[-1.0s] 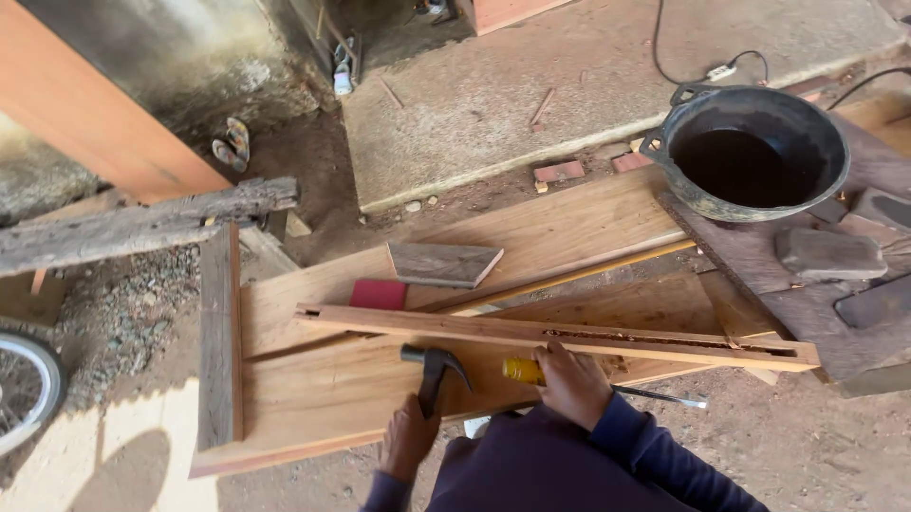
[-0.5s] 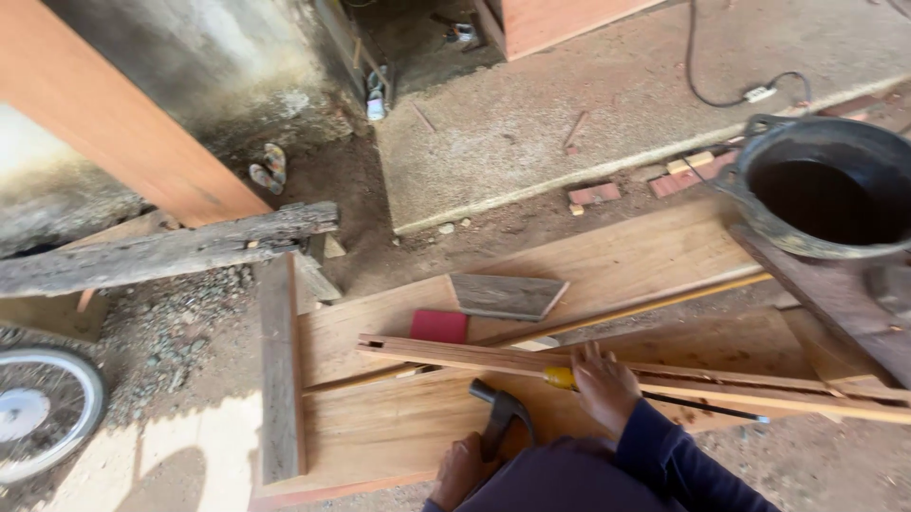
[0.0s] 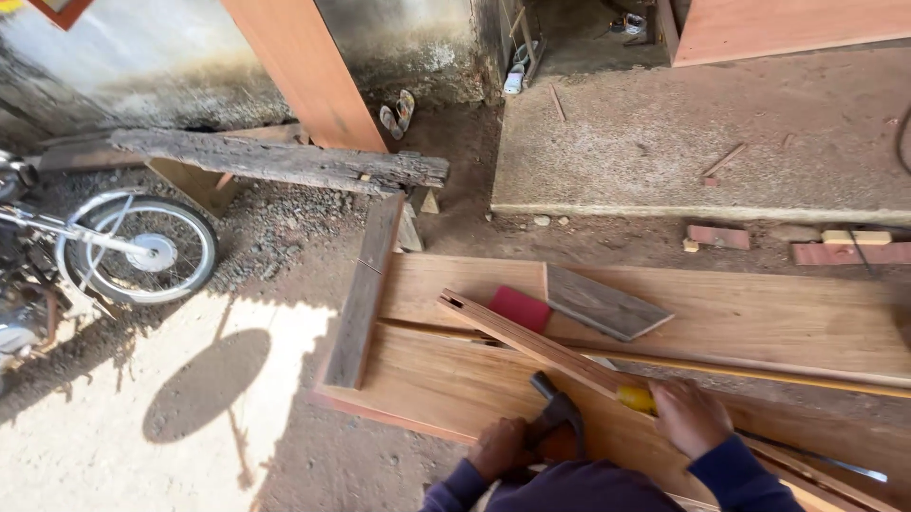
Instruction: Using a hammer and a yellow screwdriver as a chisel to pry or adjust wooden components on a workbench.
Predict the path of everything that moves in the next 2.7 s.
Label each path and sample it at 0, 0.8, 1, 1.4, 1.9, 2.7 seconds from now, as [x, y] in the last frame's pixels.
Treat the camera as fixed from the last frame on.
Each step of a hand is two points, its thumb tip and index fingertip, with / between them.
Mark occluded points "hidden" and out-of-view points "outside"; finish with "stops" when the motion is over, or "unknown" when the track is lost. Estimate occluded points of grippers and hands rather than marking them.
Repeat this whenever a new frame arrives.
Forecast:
black claw hammer: [551, 415] [527, 416] stops
yellow-handled screwdriver: [737, 431] [688, 404] [687, 404] [687, 408] [685, 421] [771, 495]
long slotted wooden rail: [669, 411] [686, 432] [684, 432] [681, 430] [679, 440] [687, 453]
left hand: [541, 457]/[520, 437] [525, 471]/[505, 437] [524, 468]/[505, 438] [523, 469]/[505, 438] [516, 463]/[501, 437] [506, 445]/[495, 427]
right hand: [661, 418]/[653, 382] [633, 417]/[633, 397] [634, 406]/[633, 398] [637, 410]/[636, 402] [633, 422]/[634, 412] [682, 470]/[691, 447]

